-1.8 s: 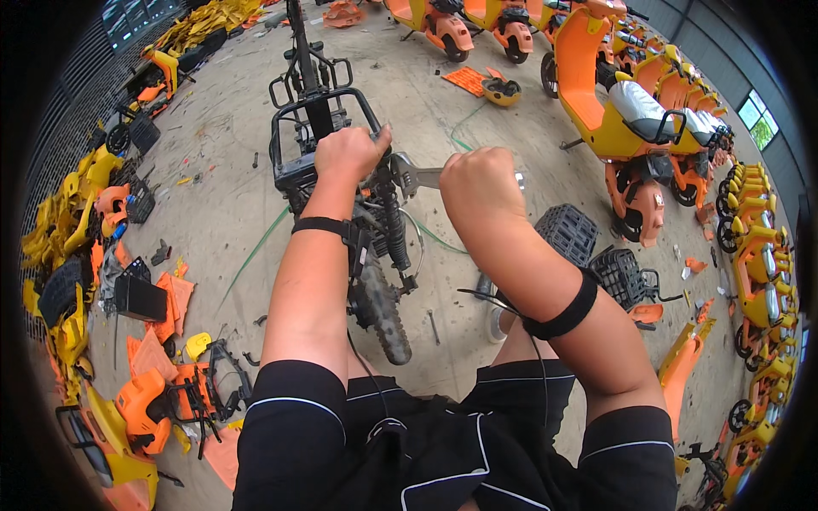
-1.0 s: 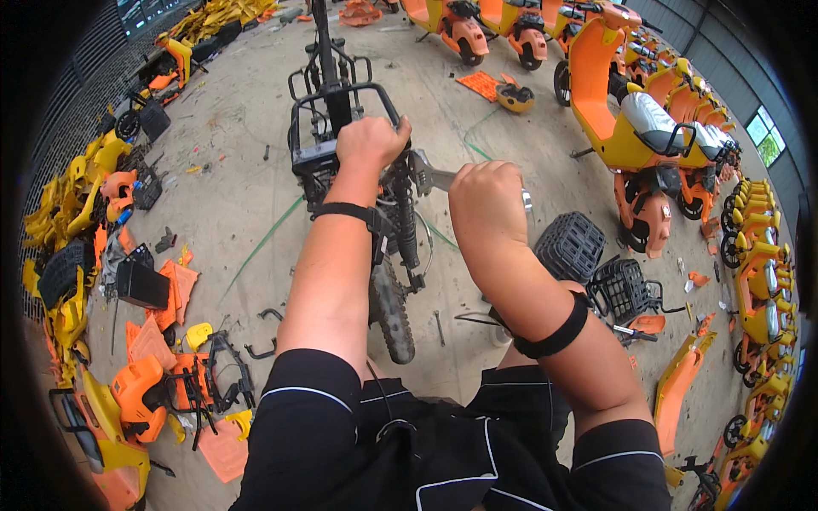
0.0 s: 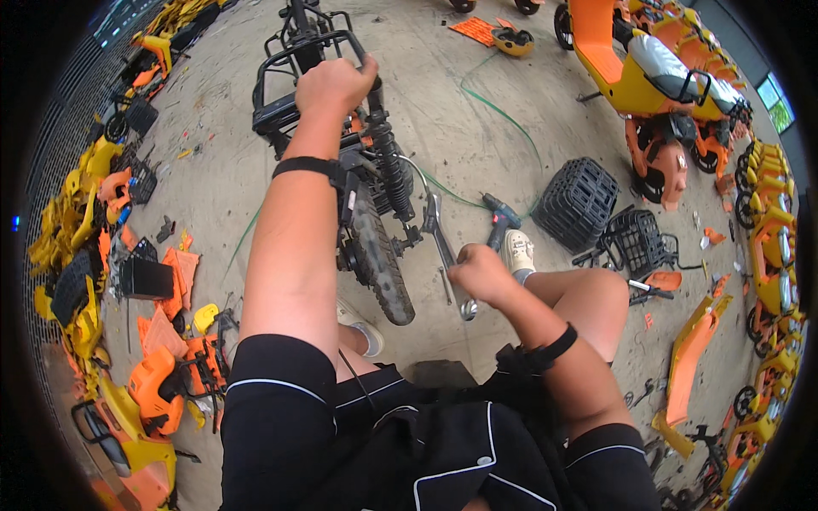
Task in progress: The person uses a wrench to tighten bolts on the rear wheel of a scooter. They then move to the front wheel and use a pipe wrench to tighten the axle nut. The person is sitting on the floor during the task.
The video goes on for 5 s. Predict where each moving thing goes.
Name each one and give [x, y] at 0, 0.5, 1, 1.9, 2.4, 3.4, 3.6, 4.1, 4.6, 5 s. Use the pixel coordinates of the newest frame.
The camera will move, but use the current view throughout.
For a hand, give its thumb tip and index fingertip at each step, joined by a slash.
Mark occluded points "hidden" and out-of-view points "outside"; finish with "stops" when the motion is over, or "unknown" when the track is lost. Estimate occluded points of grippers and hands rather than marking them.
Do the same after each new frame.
large silver adjustable wrench: [449, 259] [468, 257] [467, 233] [456, 239] [444, 247] [428, 255] [426, 255] [420, 261] stops
left hand: [372, 58]/[348, 79] [370, 60]/[346, 82] [371, 51]/[346, 77] [375, 74]/[351, 99] [372, 74]/[352, 94] [374, 93]/[353, 80] [377, 94]/[353, 79] [379, 99]/[355, 79] [377, 103]/[355, 80] [376, 107]/[356, 81]
right hand: [454, 271]/[461, 271] [466, 248]/[466, 255] [466, 225]/[466, 236] [455, 224]/[455, 231] [450, 236]/[438, 243] [436, 242]/[426, 250] [434, 245]/[423, 252] [426, 251]/[418, 256] stops

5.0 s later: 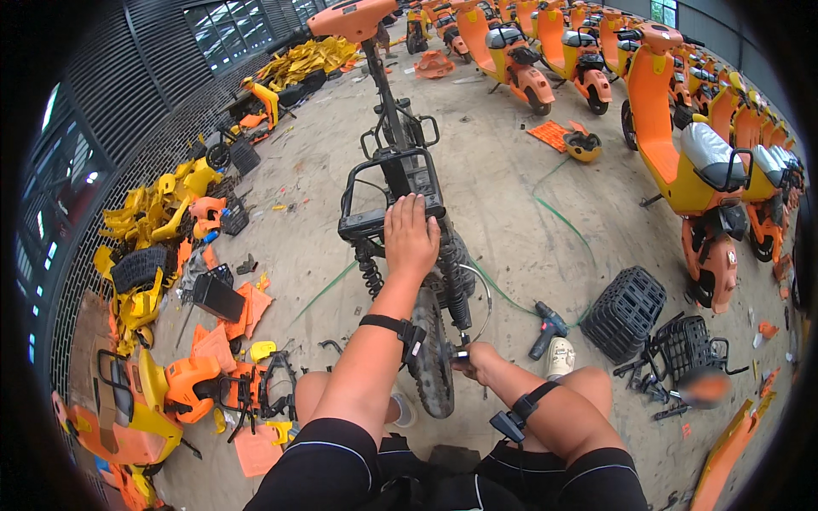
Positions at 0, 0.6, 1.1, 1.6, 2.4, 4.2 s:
large silver adjustable wrench: [460, 356] [476, 349] [478, 345] [469, 351] [492, 346] [506, 313]
left hand: [434, 220]/[421, 197] [250, 265]/[243, 253] [220, 322]/[209, 302] [207, 287]/[195, 266] [364, 294]/[366, 283] [237, 251]/[241, 254]
right hand: [466, 347]/[455, 351] [480, 341]/[469, 350] [482, 337]/[468, 346] [474, 344]/[462, 352] [495, 338]/[487, 341] [497, 295]/[501, 301]

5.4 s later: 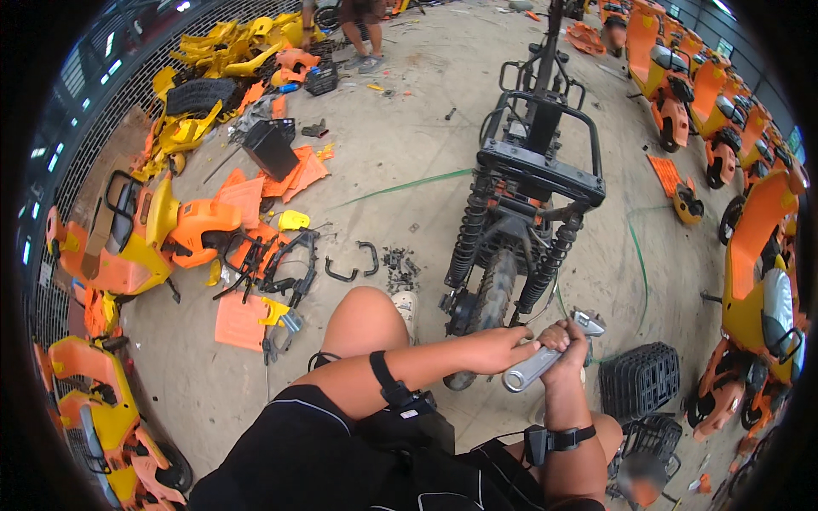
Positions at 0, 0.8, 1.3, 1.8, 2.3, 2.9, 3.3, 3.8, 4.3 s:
large silver adjustable wrench: [550, 354] [559, 327] [564, 343] [558, 341] [552, 354] [549, 357] [549, 347] [566, 316] [570, 277]
left hand: [537, 351]/[526, 334] [500, 381]/[508, 337] [489, 375]/[495, 358] [497, 393]/[501, 373] [508, 394]/[495, 377] [495, 395]/[489, 380] [510, 390]/[500, 377] [516, 377]/[511, 363] [524, 353]/[529, 322]
right hand: [571, 317]/[566, 326] [550, 310]/[544, 320] [589, 311]/[583, 314] [584, 306]/[576, 313] [577, 323]/[568, 328] [565, 329]/[562, 332] [554, 327]/[551, 326] [558, 318]/[561, 297] [553, 325]/[540, 309]

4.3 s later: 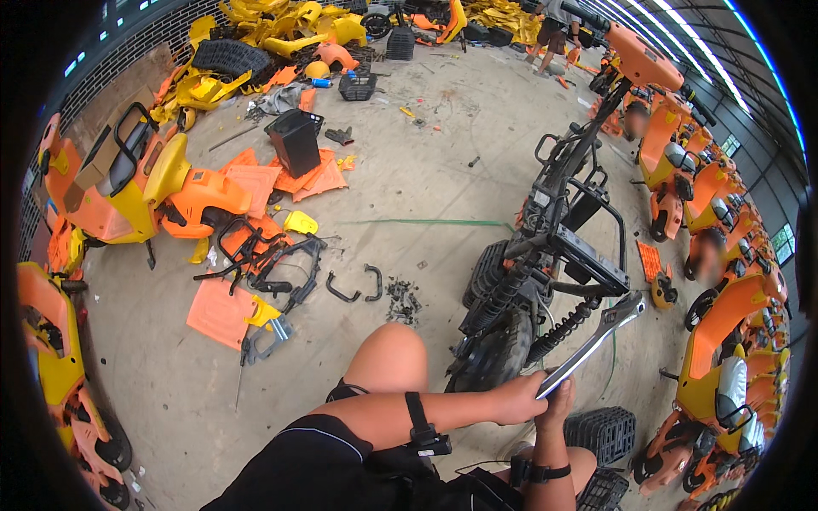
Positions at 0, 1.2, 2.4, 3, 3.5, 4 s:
large silver adjustable wrench: [588, 347] [554, 414] [553, 419] [523, 431] [509, 427] [509, 427]
left hand: [544, 403]/[547, 379] [513, 347]/[497, 329] [517, 356]/[493, 340] [501, 378]/[483, 364] [498, 352]/[487, 332] [500, 364]/[493, 343]
right hand: [569, 383]/[554, 369] [577, 382]/[571, 383] [566, 392]/[560, 393] [525, 402]/[522, 406] [515, 400]/[511, 405] [511, 400]/[507, 408]

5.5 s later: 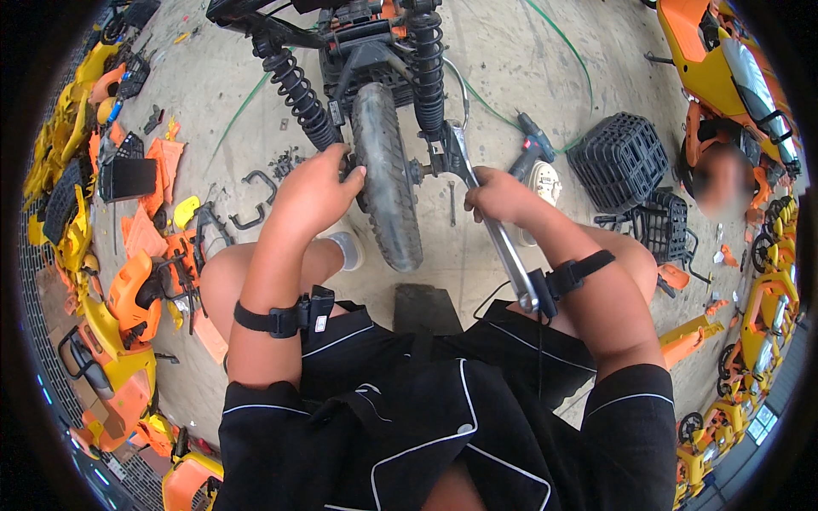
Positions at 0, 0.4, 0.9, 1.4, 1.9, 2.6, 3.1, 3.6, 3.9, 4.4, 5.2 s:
large silver adjustable wrench: [491, 215] [486, 218] [491, 220] [472, 234] [467, 232] [509, 202] [496, 212] [506, 199] [483, 220] [486, 217] [461, 239]
left hand: [360, 172]/[344, 152] [363, 181]/[345, 161] [356, 187]/[339, 165] [363, 189]/[347, 167] [380, 201]/[354, 177] [376, 199]/[350, 192] [374, 197]/[347, 191] [371, 196]/[346, 191] [372, 196]/[348, 189] [369, 195]/[346, 189] [364, 195]/[342, 187]
right hand: [470, 197]/[469, 196] [466, 200]/[465, 193] [472, 212]/[470, 200] [467, 190]/[466, 196] [468, 185]/[466, 190] [507, 158]/[503, 165] [491, 164]/[487, 172] [508, 163]/[504, 168] [479, 180]/[476, 189] [486, 178]/[481, 184] [450, 192]/[444, 199]

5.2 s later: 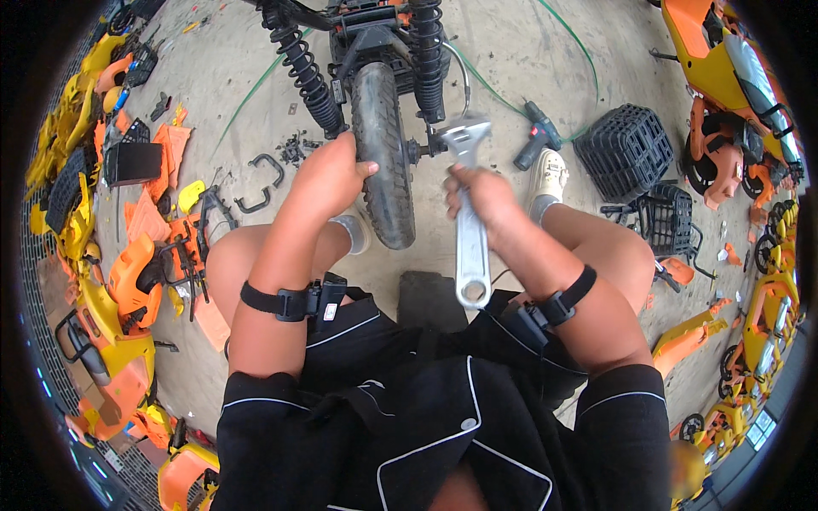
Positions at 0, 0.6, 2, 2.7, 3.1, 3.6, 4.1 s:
large silver adjustable wrench: [469, 212] [465, 212] [517, 203] [547, 171] [489, 188] [536, 171] [555, 169]
right hand: [459, 165]/[453, 172] [458, 176]/[456, 183] [505, 182]/[501, 183] [548, 154]/[542, 153] [480, 170]/[474, 173] [530, 158]/[520, 159] [552, 151]/[550, 149]

